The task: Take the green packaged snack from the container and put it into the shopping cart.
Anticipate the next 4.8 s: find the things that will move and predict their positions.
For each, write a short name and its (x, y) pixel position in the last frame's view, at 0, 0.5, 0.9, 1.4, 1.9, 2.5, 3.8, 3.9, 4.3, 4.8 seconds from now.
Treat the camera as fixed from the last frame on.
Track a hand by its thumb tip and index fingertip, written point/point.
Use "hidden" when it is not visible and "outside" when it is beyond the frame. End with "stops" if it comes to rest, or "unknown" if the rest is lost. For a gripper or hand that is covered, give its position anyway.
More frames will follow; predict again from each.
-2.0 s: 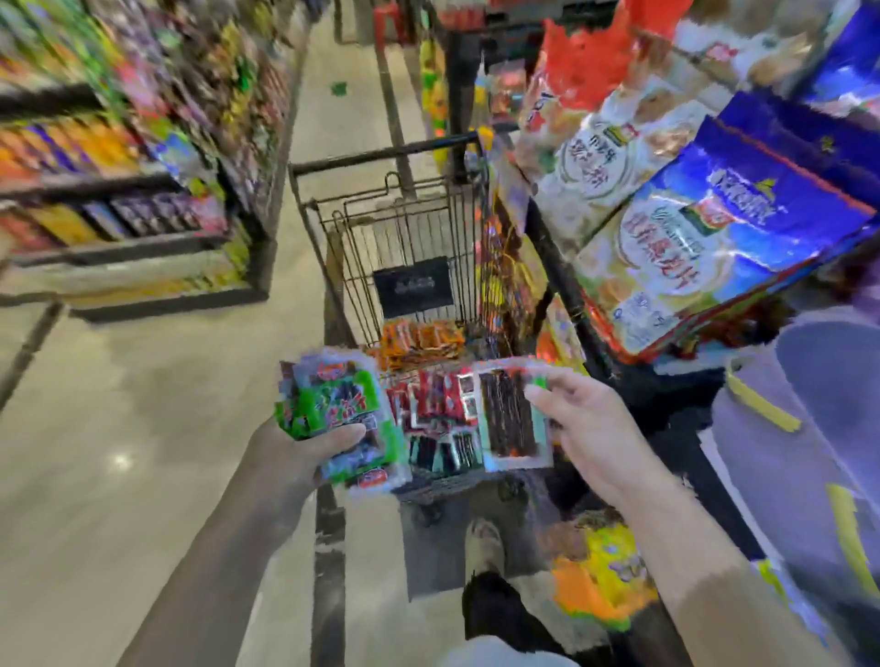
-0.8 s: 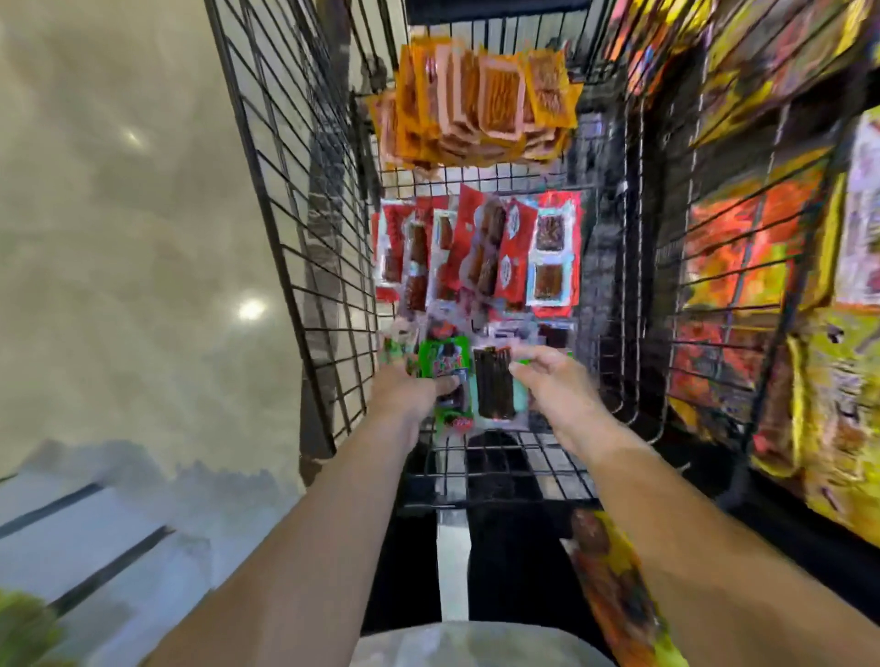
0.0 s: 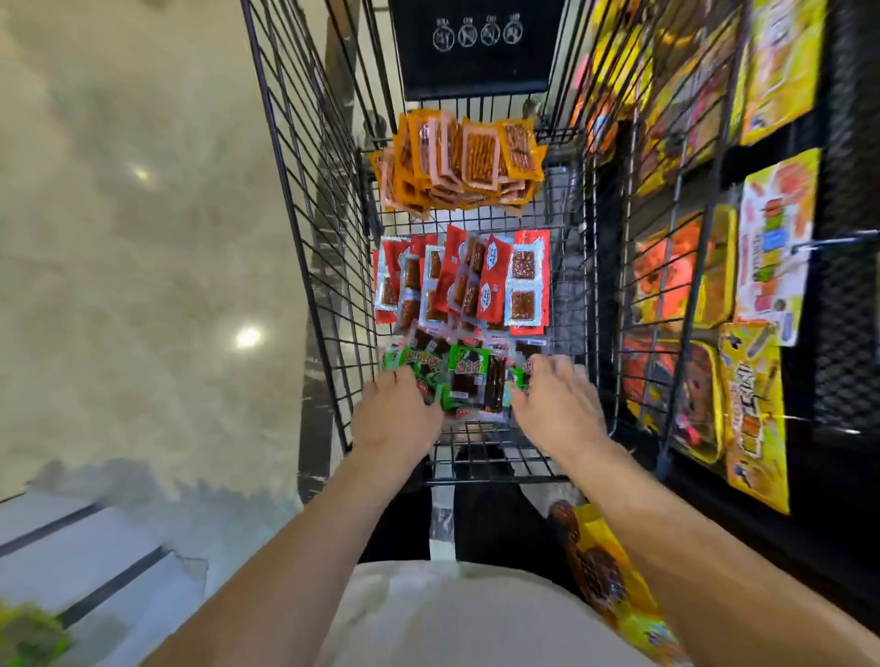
left hand: (436, 399)/(407, 380) (337, 545)/(325, 439) outside outside unknown
right hand: (513, 384)/(533, 364) (535, 612)/(607, 554) outside outside unknown

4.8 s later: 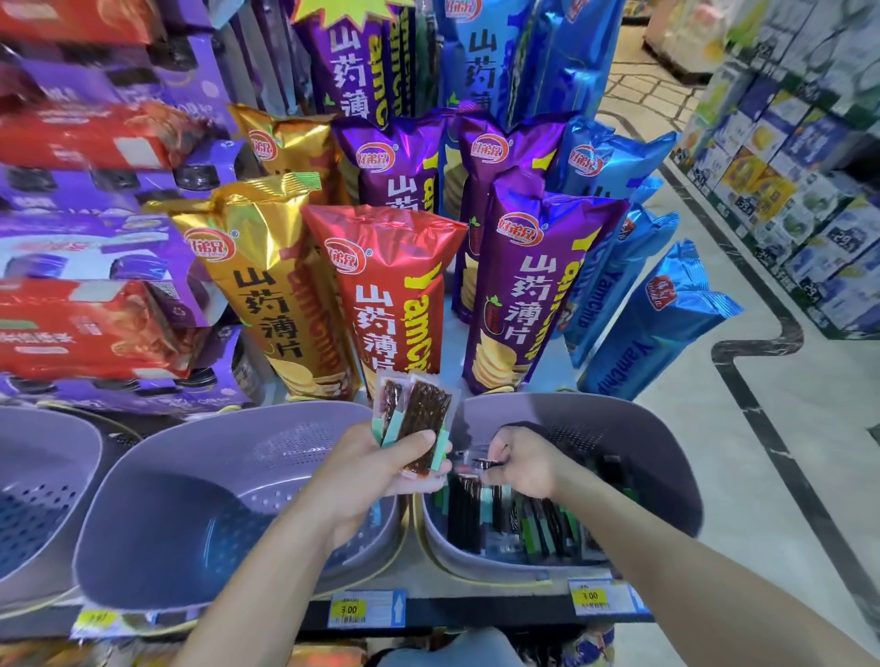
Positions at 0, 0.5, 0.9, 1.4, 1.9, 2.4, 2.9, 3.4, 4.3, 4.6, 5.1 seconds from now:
small bunch of green snack packets: (415, 424) (427, 421) (417, 421) (436, 413) (405, 407) (401, 404) (402, 403) (395, 405) hidden hidden hidden
stack of green snack packets: (472, 498) (512, 486) (519, 477) (479, 458) (424, 448) (421, 447) (420, 446) (417, 447) (200, 643) outside hidden
green-edged dark snack packets: hidden hidden hidden hidden (497, 503) (497, 503) (490, 513) (492, 492) (396, 552) outside outside
left hand: (428, 438)/(437, 436) (445, 431)/(443, 411) (435, 433)/(434, 414) (479, 431)/(471, 423) (442, 459)/(436, 426) (435, 453)/(426, 421) (436, 454)/(427, 419) (435, 456)/(424, 423) (223, 649)/(227, 599) outside unknown
right hand: (481, 480)/(491, 462) (536, 436)/(534, 424) (545, 430)/(545, 419) (509, 417)/(509, 406) (497, 438)/(494, 417) (533, 489)/(526, 487) (485, 515)/(489, 499) (491, 467)/(476, 443) (407, 497)/(375, 455) outside outside

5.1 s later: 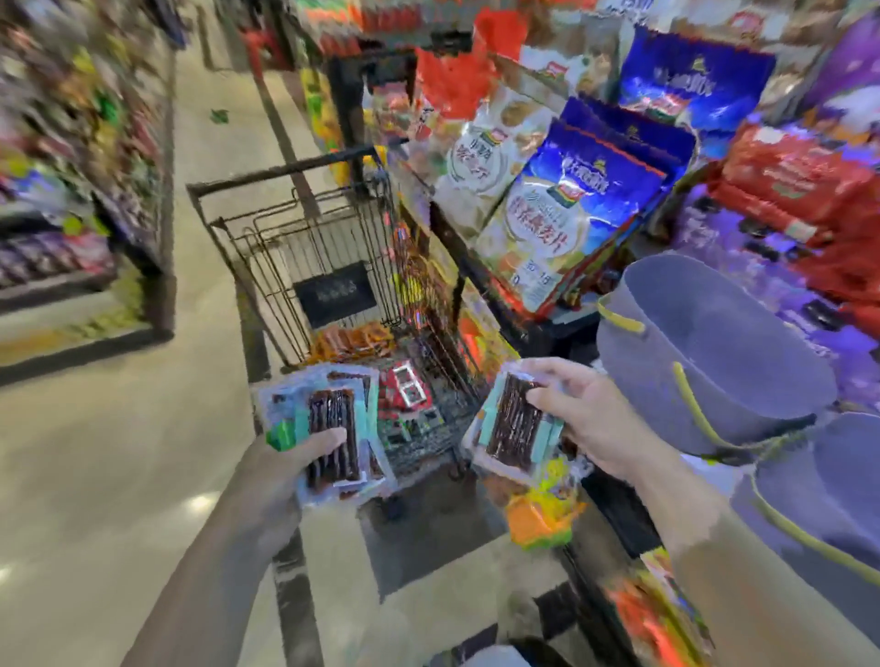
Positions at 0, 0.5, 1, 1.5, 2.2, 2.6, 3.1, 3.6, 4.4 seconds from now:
stack of green snack packets: (331, 436) (330, 375) (382, 401) (389, 432) (376, 434) (378, 434) (378, 434) hidden hidden
green-edged dark snack packets: (516, 422) (430, 332) (416, 374) (418, 425) (423, 430) (439, 417) (439, 417) hidden hidden
left hand: (343, 435)/(342, 416) (342, 369)/(335, 356) (395, 386)/(377, 400) (407, 424)/(392, 428) (388, 433)/(361, 433) (375, 410)/(362, 410) (336, 401)/(326, 374) (475, 403)/(471, 363) outside
right hand: (529, 390)/(515, 365) (433, 314)/(422, 300) (412, 362)/(401, 357) (415, 416)/(411, 408) (438, 418)/(430, 407) (429, 399)/(435, 385) (433, 430)/(448, 401) (589, 493)/(624, 462) outside

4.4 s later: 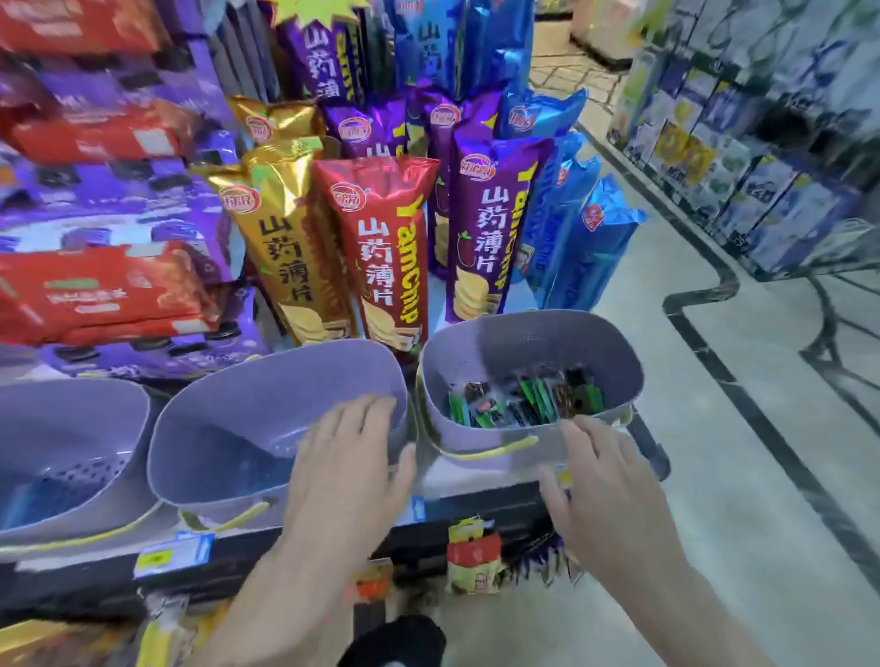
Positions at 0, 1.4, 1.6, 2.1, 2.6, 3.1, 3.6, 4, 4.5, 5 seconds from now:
orange snack stick packet: (564, 399) (574, 411) (565, 404) (520, 357) (492, 348) (487, 344) (492, 345) (489, 363) (493, 349) (491, 347)
green snack packet: hidden hidden hidden hidden (556, 381) (551, 406) (555, 382) (495, 321) (474, 306) (467, 307)
green snack packet: hidden hidden hidden hidden hidden hidden hidden hidden (552, 371) (541, 409)
left hand: (403, 466)/(383, 418) (450, 368)/(438, 330) (453, 364)/(440, 326) (505, 330)/(505, 332) (485, 340)/(492, 335) (477, 334)/(484, 325) (490, 339)/(488, 325) (490, 309)/(501, 326) (493, 335)/(484, 327) (484, 337)/(483, 324)
right hand: (556, 491)/(575, 448) (561, 399)/(564, 386) (556, 393)/(563, 382) (524, 332)/(523, 327) (519, 316)/(514, 323) (547, 404)/(530, 386) (550, 372)/(548, 366) (502, 309)/(500, 310) (510, 295)/(507, 306) (546, 407)/(539, 398)

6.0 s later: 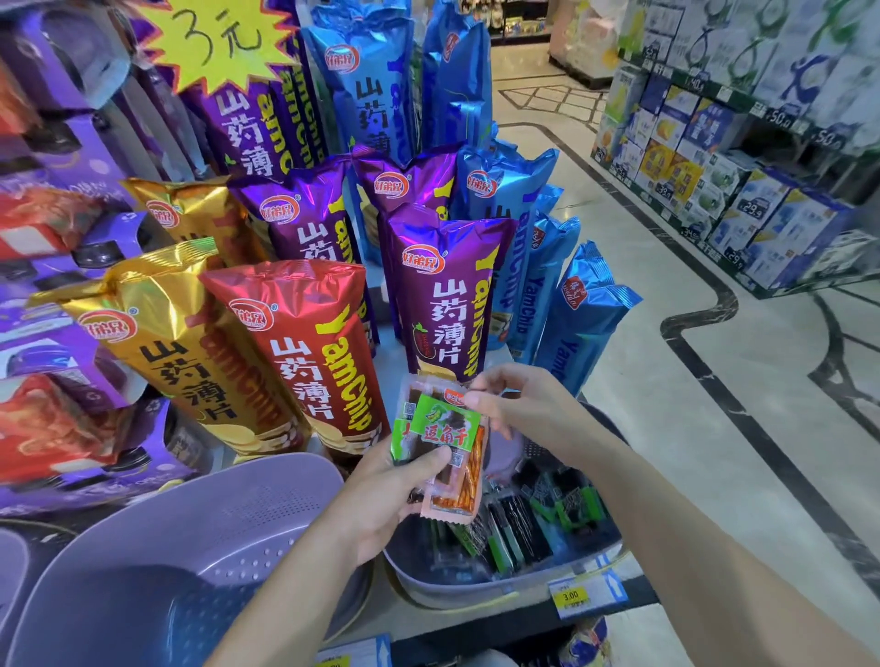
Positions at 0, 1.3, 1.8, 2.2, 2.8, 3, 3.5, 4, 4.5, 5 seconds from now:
orange snack stick packet: (458, 484) (407, 495) outside outside outside outside outside outside outside outside
green snack packet: (410, 426) (214, 623) hidden hidden hidden hidden hidden hidden hidden hidden
green snack packet: (444, 429) (262, 588) outside hidden hidden outside outside outside stops
left hand: (451, 453)/(452, 431) (281, 609)/(296, 579) outside unknown
right hand: (466, 397)/(473, 396) (416, 476)/(406, 471) outside outside outside outside outside outside outside outside

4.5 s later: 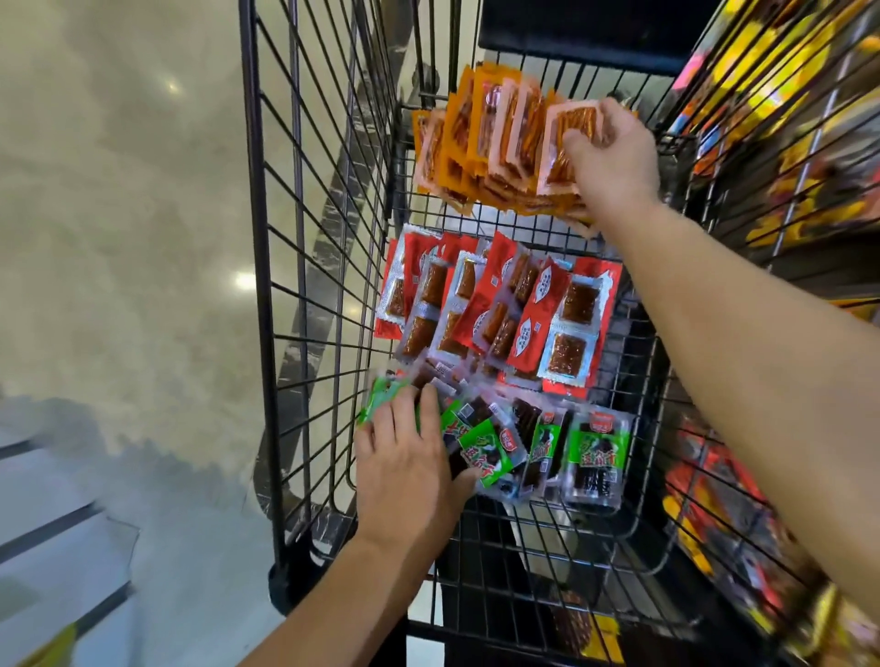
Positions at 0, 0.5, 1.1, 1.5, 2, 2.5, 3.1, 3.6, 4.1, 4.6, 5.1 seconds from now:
left hand: (485, 462)/(422, 381) (463, 456)/(426, 374) unknown
right hand: (575, 133)/(600, 104) (603, 298)/(644, 245) unknown

